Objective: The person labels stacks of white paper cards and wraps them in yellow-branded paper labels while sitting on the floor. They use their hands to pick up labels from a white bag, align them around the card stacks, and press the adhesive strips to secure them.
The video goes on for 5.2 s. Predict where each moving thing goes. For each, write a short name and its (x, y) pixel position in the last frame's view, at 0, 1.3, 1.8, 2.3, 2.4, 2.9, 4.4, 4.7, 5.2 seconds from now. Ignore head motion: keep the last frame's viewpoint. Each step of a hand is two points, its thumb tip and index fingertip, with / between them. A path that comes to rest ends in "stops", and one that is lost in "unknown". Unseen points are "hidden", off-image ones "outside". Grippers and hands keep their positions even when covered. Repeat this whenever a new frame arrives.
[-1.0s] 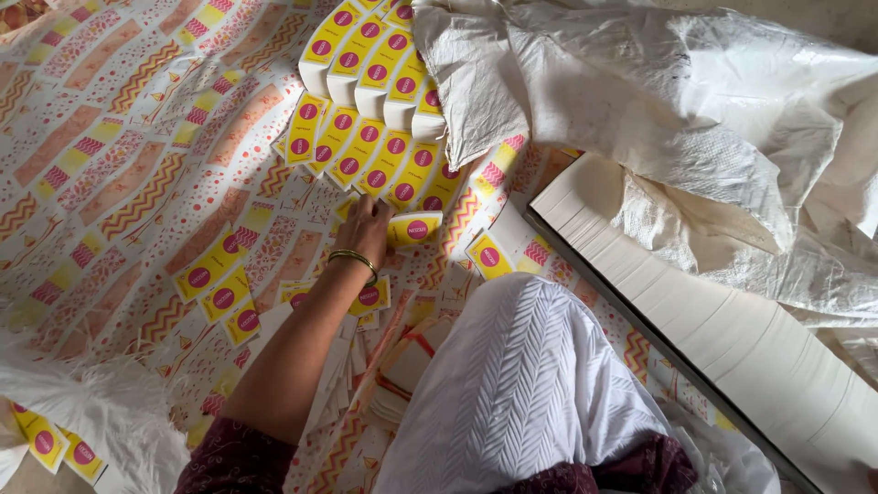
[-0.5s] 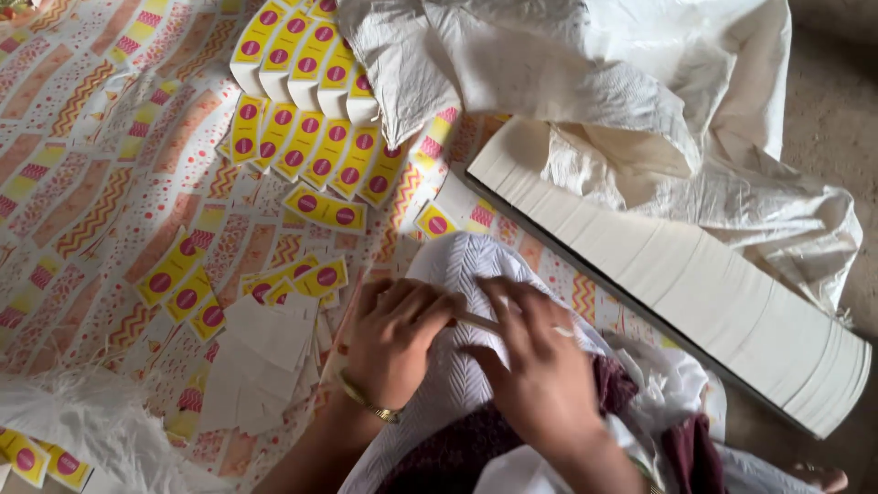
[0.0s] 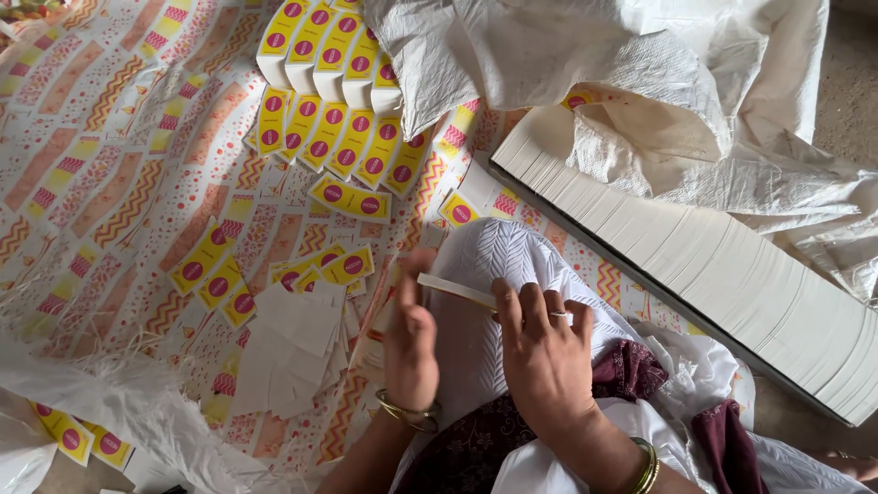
small stack of yellow labels with pink circles: (473, 295) outside outside outside outside outside (876, 364) stops
left hand: (418, 306)/(418, 253) outside outside outside outside outside outside outside outside
right hand: (506, 319)/(503, 282) outside outside outside outside outside (864, 390)/outside (855, 375)/outside outside

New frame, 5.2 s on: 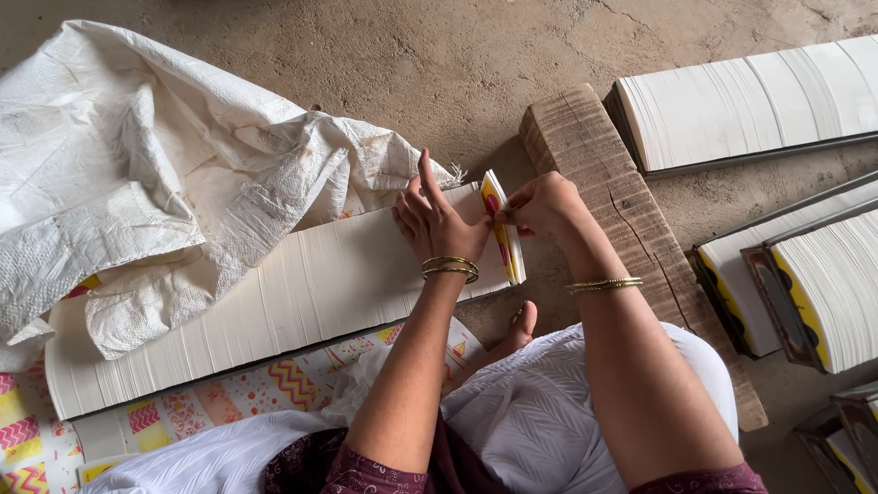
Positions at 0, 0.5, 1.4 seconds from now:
right hand: (503, 218)/(508, 210) (492, 191)/(501, 187) (496, 243)/(514, 241)

